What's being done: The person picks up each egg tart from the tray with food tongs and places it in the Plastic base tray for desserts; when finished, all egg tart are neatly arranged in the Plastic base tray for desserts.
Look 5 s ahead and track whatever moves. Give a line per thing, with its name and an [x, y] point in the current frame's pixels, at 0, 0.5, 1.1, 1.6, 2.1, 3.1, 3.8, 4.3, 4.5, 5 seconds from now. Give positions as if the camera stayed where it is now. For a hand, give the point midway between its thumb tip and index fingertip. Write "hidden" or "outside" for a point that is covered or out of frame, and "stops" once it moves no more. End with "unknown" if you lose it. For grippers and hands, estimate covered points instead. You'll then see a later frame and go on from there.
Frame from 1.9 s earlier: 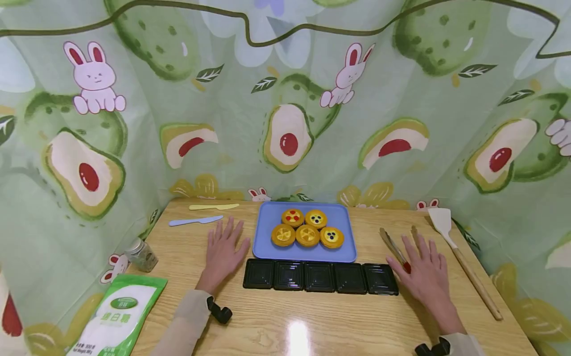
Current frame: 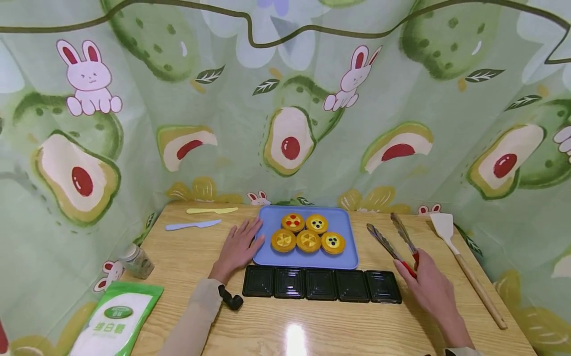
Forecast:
metal tongs with red handles: [403, 255] [378, 253] [363, 256] [361, 257] [361, 258] [365, 251] [344, 258] [315, 265] [304, 270] [294, 278]
blueberry egg tart: [334, 243] [334, 243] [334, 243] [334, 243] [333, 242] [337, 234] [313, 243] [281, 256] [269, 263] [259, 273]
right hand: [402, 258] [375, 252] [363, 263] [362, 264] [363, 264] [366, 259] [344, 260] [314, 267] [304, 270] [295, 278]

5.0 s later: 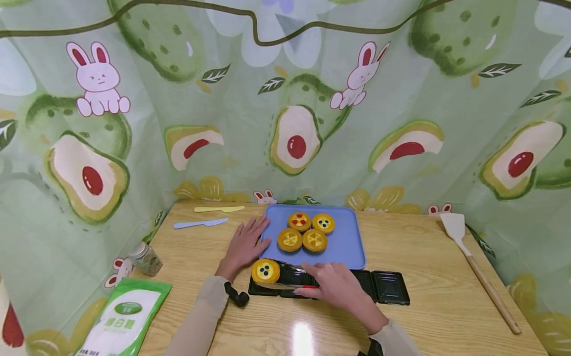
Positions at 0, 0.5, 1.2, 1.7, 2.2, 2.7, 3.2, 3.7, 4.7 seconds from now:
metal tongs with red handles: [300, 278] [299, 279] [301, 274] [318, 261] [332, 250] [341, 247] [344, 249] [347, 250] [341, 253]
right hand: [301, 278] [299, 280] [301, 271] [315, 259] [330, 251] [341, 250] [345, 255] stops

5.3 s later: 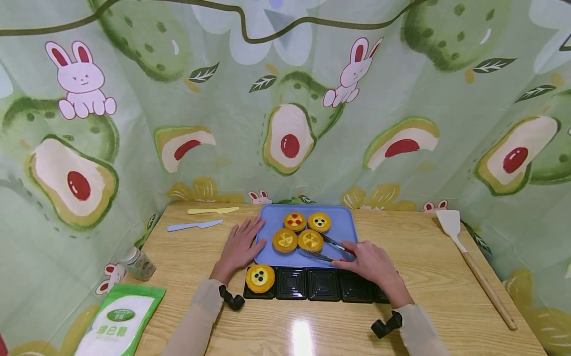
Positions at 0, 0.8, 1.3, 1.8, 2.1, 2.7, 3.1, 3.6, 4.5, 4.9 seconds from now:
metal tongs with red handles: [337, 253] [338, 252] [340, 250] [340, 251] [338, 260] [330, 275] [325, 282] [324, 283] [328, 278] [334, 270]
egg tart with yellow fruit: [310, 241] [311, 241] [312, 238] [307, 241] [305, 251] [294, 269] [291, 278] stops
right hand: [340, 259] [337, 252] [340, 253] [339, 257] [337, 262] [327, 275] [325, 284] [324, 285] [325, 277] [333, 275]

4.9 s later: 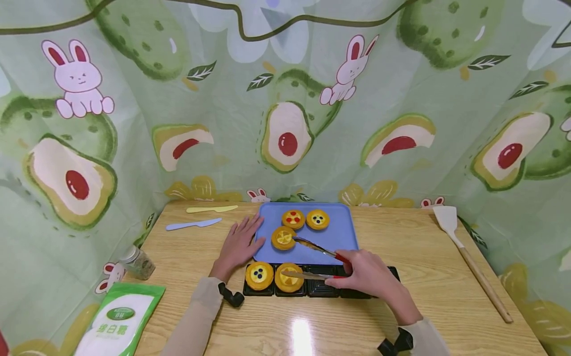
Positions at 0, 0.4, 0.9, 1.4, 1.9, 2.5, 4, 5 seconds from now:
metal tongs with red handles: [332, 267] [335, 254] [344, 244] [351, 241] [353, 243] [347, 241] stops
right hand: [331, 271] [337, 262] [343, 245] [349, 244] [352, 245] [346, 241] stops

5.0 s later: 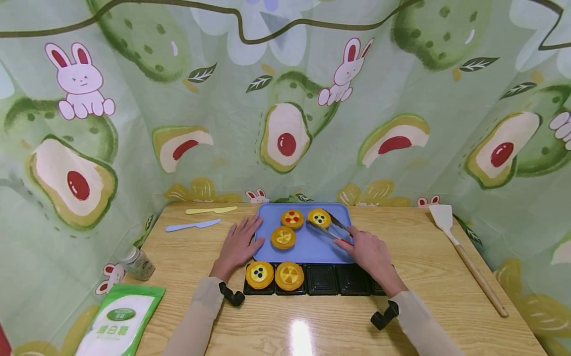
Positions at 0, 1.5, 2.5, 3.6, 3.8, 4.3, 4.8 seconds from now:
metal tongs with red handles: [344, 236] [358, 289] [356, 296] [355, 287] [353, 281] [346, 271] [331, 263]
blueberry egg tart: [319, 219] [325, 267] [322, 275] stops
right hand: [343, 240] [355, 285] [352, 291] [352, 283] [351, 277] [342, 266] [328, 259]

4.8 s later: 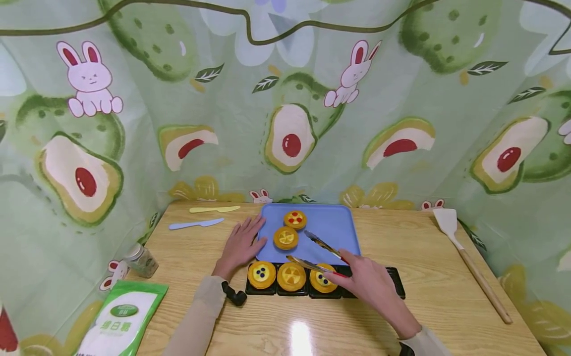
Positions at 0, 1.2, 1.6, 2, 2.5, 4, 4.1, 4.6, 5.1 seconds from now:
metal tongs with red handles: [334, 265] [314, 249] [313, 249] [313, 249] [313, 248] [341, 258] [346, 260] [368, 274] [393, 293]
egg tart with yellow fruit: [285, 238] [285, 238] [285, 238] [285, 238] [287, 238] [311, 241] [314, 242] [335, 251] [359, 268]
right hand: [331, 261] [312, 250] [312, 252] [314, 253] [315, 253] [341, 265] [343, 263] [364, 272] [388, 294]

